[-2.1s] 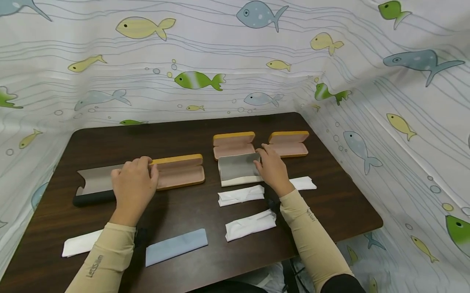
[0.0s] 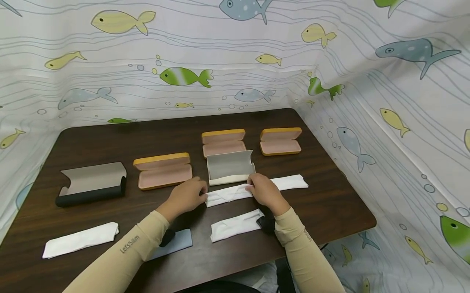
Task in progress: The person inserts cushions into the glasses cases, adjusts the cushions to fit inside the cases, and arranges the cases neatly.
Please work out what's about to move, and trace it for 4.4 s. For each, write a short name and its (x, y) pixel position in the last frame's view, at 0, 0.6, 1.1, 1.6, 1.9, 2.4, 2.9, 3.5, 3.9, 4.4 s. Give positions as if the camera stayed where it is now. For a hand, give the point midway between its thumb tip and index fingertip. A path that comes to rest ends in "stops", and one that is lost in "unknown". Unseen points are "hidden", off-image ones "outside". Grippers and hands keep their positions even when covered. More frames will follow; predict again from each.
folded white cloth: (228, 195) (230, 186) (231, 176) (231, 171) (232, 173) (231, 170) stops
left hand: (201, 197) (204, 189) (206, 178) (206, 170) (206, 168) (207, 167) (207, 167) (210, 178) (210, 179) (209, 159)
right hand: (243, 190) (244, 182) (246, 171) (246, 164) (245, 164) (241, 161) (244, 162) (238, 175) (234, 175) (239, 152)

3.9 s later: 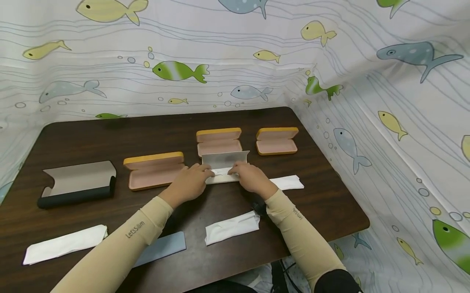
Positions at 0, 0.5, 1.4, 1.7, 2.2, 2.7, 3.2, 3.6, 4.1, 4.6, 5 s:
folded white cloth: (232, 228) (232, 228) (232, 228) (232, 228) (232, 228) (232, 228) (232, 227) (231, 228) (228, 225) (224, 208) (222, 199)
left hand: (205, 179) (204, 159) (207, 191) (206, 191) (204, 196) (206, 226) (207, 237) (205, 237) (203, 231) (202, 213) (203, 200)
right hand: (230, 175) (235, 151) (239, 182) (238, 182) (238, 182) (243, 209) (245, 221) (245, 222) (246, 219) (241, 204) (236, 197)

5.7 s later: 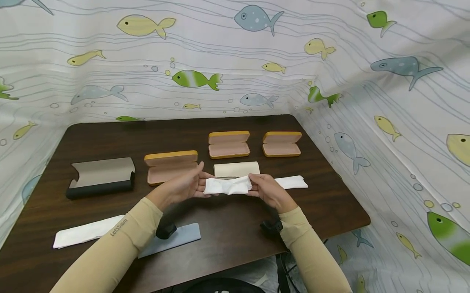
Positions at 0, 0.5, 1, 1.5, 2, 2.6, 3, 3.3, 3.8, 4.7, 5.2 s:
folded white cloth: (228, 186) (229, 173) (229, 165) (229, 157) (229, 149) stops
left hand: (206, 172) (209, 162) (209, 156) (212, 148) (210, 140) (211, 137) (211, 139) (212, 140) (211, 142) (212, 157) (211, 163)
right hand: (242, 179) (243, 166) (241, 157) (240, 151) (241, 143) (240, 141) (237, 142) (239, 143) (243, 143) (240, 143) (239, 146)

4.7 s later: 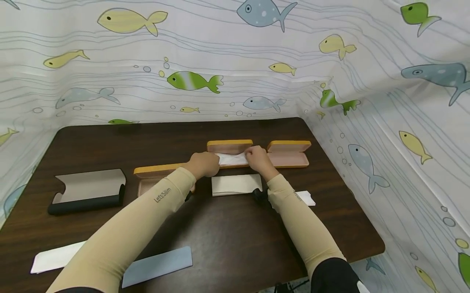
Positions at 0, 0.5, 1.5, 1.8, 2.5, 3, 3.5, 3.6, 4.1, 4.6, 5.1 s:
left hand: (210, 168) (209, 174) (209, 145) (209, 149) (209, 154) (210, 155) (210, 160) (210, 161) (213, 166) (214, 174) (208, 181)
right hand: (242, 152) (241, 155) (241, 141) (242, 144) (241, 149) (241, 151) (241, 153) (240, 155) (241, 161) (239, 161) (228, 163)

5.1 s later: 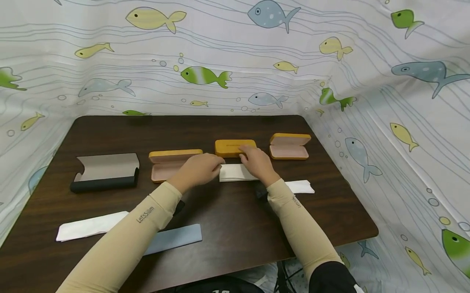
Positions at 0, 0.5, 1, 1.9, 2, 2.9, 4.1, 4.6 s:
folded light blue cloth: (175, 238) (175, 238) (175, 238) (170, 240) (170, 240) (168, 237) (171, 212) (173, 209)
left hand: (218, 166) (188, 188) (162, 223) (151, 244) (150, 244) (142, 241) (146, 211) (147, 206)
right hand: (235, 152) (219, 168) (194, 209) (186, 236) (187, 238) (182, 233) (186, 208) (188, 204)

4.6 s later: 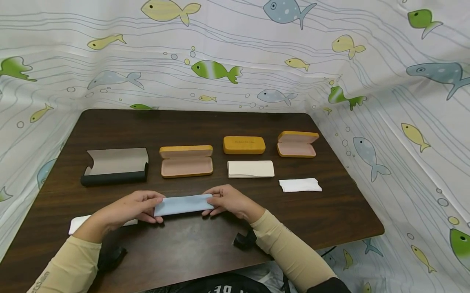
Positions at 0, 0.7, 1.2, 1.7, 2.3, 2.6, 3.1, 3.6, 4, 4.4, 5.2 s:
folded light blue cloth: (184, 204) (183, 194) (180, 186) (180, 177) (183, 167) (184, 165) (185, 165) (186, 166) stops
left hand: (159, 201) (155, 192) (148, 181) (148, 173) (149, 162) (149, 162) (147, 161) (148, 160) (152, 161) (152, 161) (153, 141)
right hand: (199, 200) (199, 189) (202, 177) (203, 169) (204, 161) (206, 158) (206, 158) (206, 157) (207, 156) (209, 153) (205, 143)

